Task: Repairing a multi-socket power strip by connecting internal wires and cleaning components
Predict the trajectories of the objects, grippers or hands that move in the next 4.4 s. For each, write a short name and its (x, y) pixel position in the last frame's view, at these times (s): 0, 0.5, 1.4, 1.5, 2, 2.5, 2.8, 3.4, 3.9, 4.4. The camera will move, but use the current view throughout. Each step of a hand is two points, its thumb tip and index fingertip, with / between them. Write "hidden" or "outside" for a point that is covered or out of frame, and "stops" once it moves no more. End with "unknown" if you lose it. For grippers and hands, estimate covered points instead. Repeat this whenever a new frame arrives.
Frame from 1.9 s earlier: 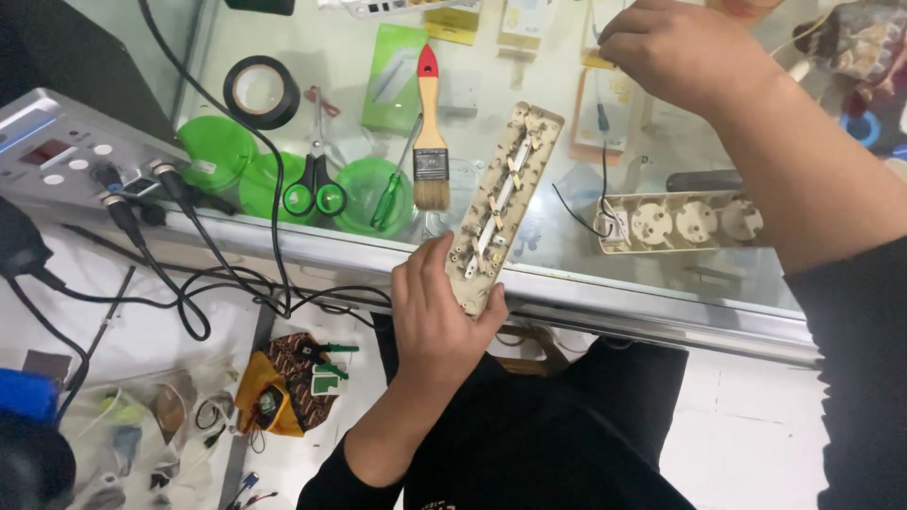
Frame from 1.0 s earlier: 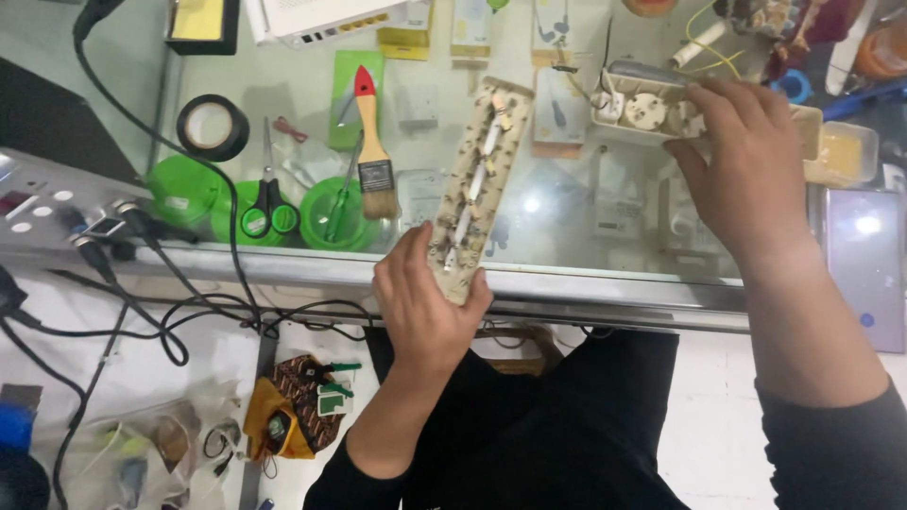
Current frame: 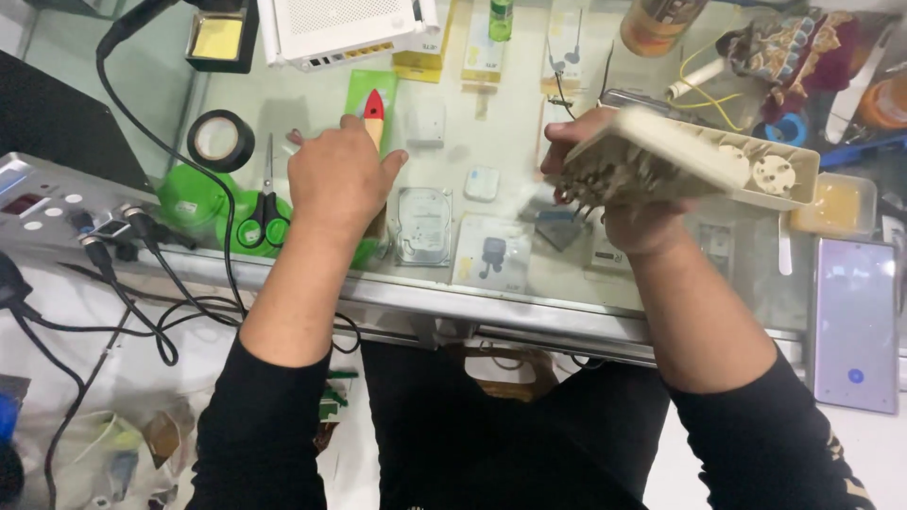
beige power strip half with metal contact rails: (645, 160) (662, 116) (755, 119) (781, 125) (758, 112) (624, 115) (527, 184) (590, 123) (706, 70) (750, 59)
wooden paintbrush with red tip: (373, 130) (405, 138) (391, 167) (391, 167) (391, 167) (391, 167) (407, 165) (435, 85) (518, 39) (552, 174)
small brass contact piece: hidden (477, 262) (535, 156) (541, 145) (571, 91) hidden hidden hidden hidden hidden
left hand: (398, 163)/(353, 150) (405, 152)/(380, 144) (460, 276)/(472, 264) (460, 267)/(475, 254) (542, 84)/(558, 86) (433, 113)/(416, 120) (417, 185)/(382, 171) (455, 76)/(472, 73) (562, 71)/(557, 101) (587, 181)/(587, 157)
right hand: (692, 216)/(553, 151) (701, 153)/(583, 97) (866, 43)/(787, 61) (870, 41)/(843, 86) outside/(771, 50) (702, 58)/(577, 74) (541, 119)/(496, 158) (641, 69)/(548, 87) (785, 62)/(666, 38) (821, 60)/(704, 27)

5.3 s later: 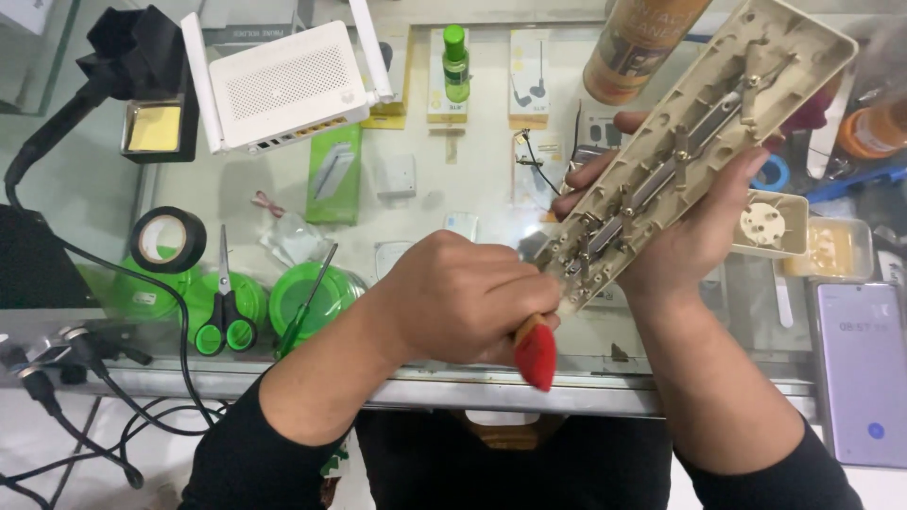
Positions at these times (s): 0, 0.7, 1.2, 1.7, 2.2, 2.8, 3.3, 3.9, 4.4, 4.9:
beige power strip half with metal contact rails: (687, 153) (742, 157) (678, 143) (694, 151) (722, 169) (704, 165) (716, 175) (736, 198) (711, 151) (732, 162)
wooden paintbrush with red tip: (533, 323) (534, 296) (546, 348) (566, 345) (550, 364) (568, 358) (552, 324) (514, 327) (500, 360) (527, 293)
left hand: (560, 305)/(554, 298) (566, 306)/(560, 282) (576, 329)/(586, 316) (599, 352)/(587, 321) (585, 351)/(575, 333) (590, 328)/(590, 320) (594, 350)/(581, 311) (563, 339)/(561, 296) (535, 348)/(538, 343) (562, 318)/(549, 291)
right hand: (763, 163)/(618, 123) (831, 191)/(693, 98) (746, 166)/(622, 128) (737, 212)/(630, 135) (778, 239)/(669, 139) (751, 220)/(641, 134) (761, 240)/(646, 145) (782, 273)/(686, 154) (789, 185)/(663, 111) (829, 190)/(686, 113)

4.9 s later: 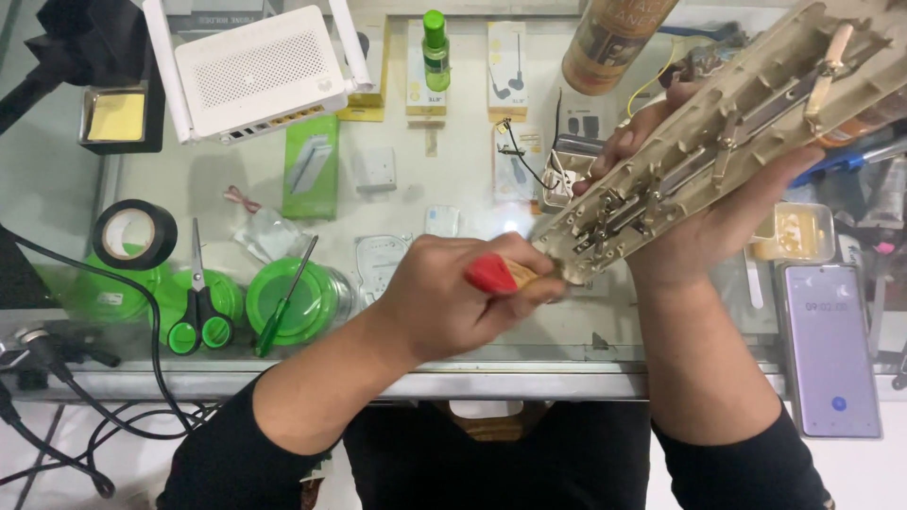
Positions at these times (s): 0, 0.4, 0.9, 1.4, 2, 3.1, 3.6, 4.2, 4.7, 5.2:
beige power strip half with metal contact rails: (716, 142) (721, 142) (716, 133) (544, 200) (566, 173) (538, 204) (558, 167) (588, 147) (636, 177) (643, 189)
wooden paintbrush with red tip: (519, 275) (525, 312) (500, 297) (459, 262) (481, 270) (398, 196) (484, 282) (488, 306) (480, 317) (484, 307)
left hand: (554, 299)/(539, 273) (572, 314)/(558, 284) (535, 284)/(544, 288) (501, 250)/(504, 223) (517, 258)/(514, 255) (437, 187)/(443, 170) (507, 255)/(523, 212) (507, 283)/(530, 239) (512, 294)/(545, 269) (498, 293)/(530, 276)
right hand: (808, 166)/(671, 95) (830, 150)/(689, 102) (797, 155)/(664, 93) (592, 185)/(583, 163) (611, 150)/(566, 194) (580, 159)/(554, 216) (590, 164)/(541, 184) (633, 181)/(548, 122) (657, 167)/(636, 162) (741, 177)/(674, 159)

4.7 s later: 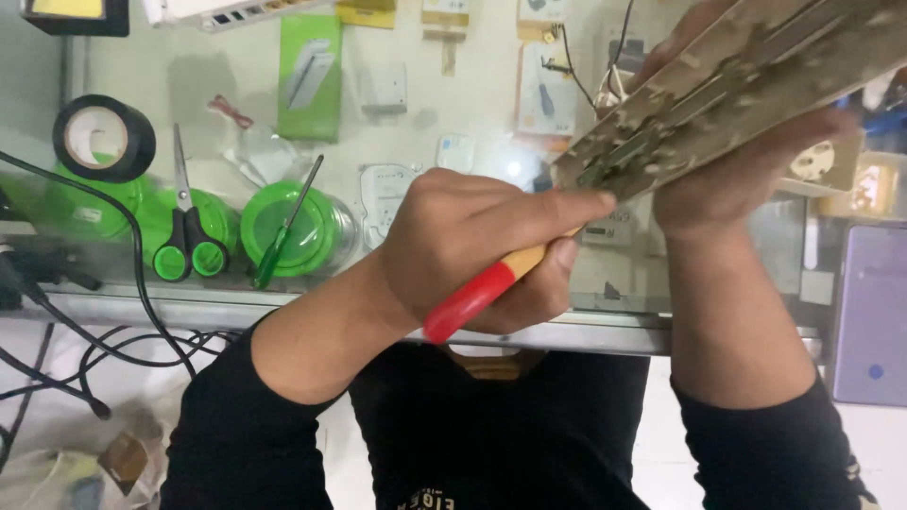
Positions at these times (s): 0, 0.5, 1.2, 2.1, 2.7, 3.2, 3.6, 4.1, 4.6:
beige power strip half with metal contact rails: (723, 92) (733, 108) (773, 38) (740, 49) (612, 127) (561, 138) (584, 134) (580, 135) (570, 162)
wooden paintbrush with red tip: (524, 258) (526, 246) (540, 228) (577, 304) (637, 120) outside (562, 49) (553, 74) (536, 39)
left hand: (567, 232)/(615, 202) (547, 229)/(586, 210) (573, 211)/(604, 177) (639, 276)/(629, 230) (732, 126)/(707, 66) outside/(609, 19) (649, 58)/(599, 62) (634, 64)/(579, 34) (619, 45)/(533, 37)
right hand: (756, 79)/(726, 73) (889, 91)/(779, 69) (893, 56)/outside (808, 104)/(646, 44) (671, 86)/(576, 94) (630, 53)/(591, 49) (667, 37)/(546, 52) (654, 40)/(570, 78) (608, 71)/(534, 64)

